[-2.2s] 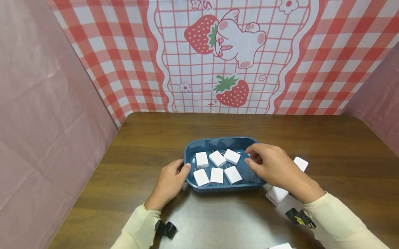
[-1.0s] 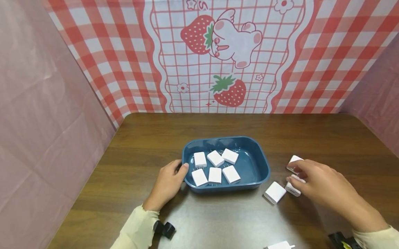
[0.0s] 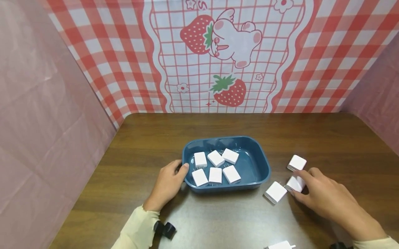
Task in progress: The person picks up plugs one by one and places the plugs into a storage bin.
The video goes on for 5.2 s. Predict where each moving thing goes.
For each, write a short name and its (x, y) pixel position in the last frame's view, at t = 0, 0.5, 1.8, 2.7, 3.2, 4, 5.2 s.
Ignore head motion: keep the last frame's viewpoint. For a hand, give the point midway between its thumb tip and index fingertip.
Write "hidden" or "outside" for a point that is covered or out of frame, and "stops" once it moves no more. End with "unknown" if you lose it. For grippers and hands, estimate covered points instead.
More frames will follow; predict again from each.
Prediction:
white charger plug: (295, 184) (296, 185) (298, 178) (275, 158) (251, 146) (217, 148) (203, 159)
right hand: (295, 184) (294, 185) (299, 178) (278, 161) (252, 148) (218, 151) (203, 160)

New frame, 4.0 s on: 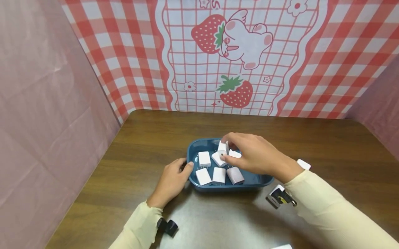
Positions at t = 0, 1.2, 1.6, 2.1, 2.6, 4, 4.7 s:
white charger plug: (223, 149) (208, 159) (207, 161) stops
right hand: (225, 151) (209, 159) (205, 158) (215, 157) (224, 157) (282, 160) (305, 169)

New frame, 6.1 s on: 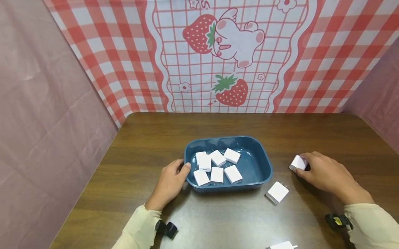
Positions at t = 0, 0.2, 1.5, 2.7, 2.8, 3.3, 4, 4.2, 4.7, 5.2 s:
white charger plug: (298, 164) (299, 164) (291, 159) (262, 157) (256, 158) (243, 159) (220, 161) stops
right hand: (300, 164) (300, 164) (293, 159) (263, 159) (259, 161) (245, 160) (223, 162) (221, 161) (226, 160) (239, 156)

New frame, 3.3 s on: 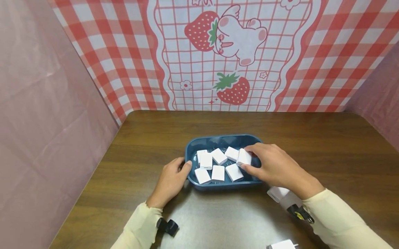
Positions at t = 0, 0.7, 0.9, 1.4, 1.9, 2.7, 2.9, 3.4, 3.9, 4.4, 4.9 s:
white charger plug: (244, 158) (221, 160) stops
right hand: (246, 159) (224, 160) (223, 160) (227, 159) (240, 155) (271, 157) (275, 160) (285, 166) (284, 179) (280, 184) (278, 188)

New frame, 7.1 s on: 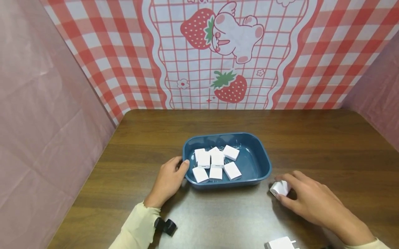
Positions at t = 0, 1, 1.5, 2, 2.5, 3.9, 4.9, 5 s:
white charger plug: (280, 189) (284, 174) (284, 165) (275, 158) (263, 151) (230, 155) stops
right hand: (278, 188) (285, 175) (285, 166) (278, 160) (266, 154) (230, 156) (241, 157) (245, 159)

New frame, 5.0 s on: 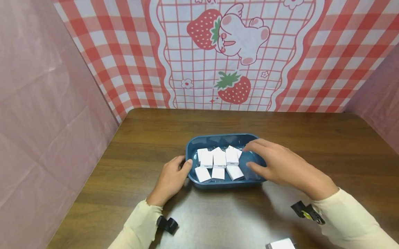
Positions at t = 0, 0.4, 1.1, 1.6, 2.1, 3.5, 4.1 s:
white charger plug: (281, 244) (281, 244) (281, 244) (281, 244) (281, 246) (283, 233) (284, 220)
right hand: (248, 160) (264, 172) (274, 200) (270, 224) (274, 234) (277, 234) (276, 211)

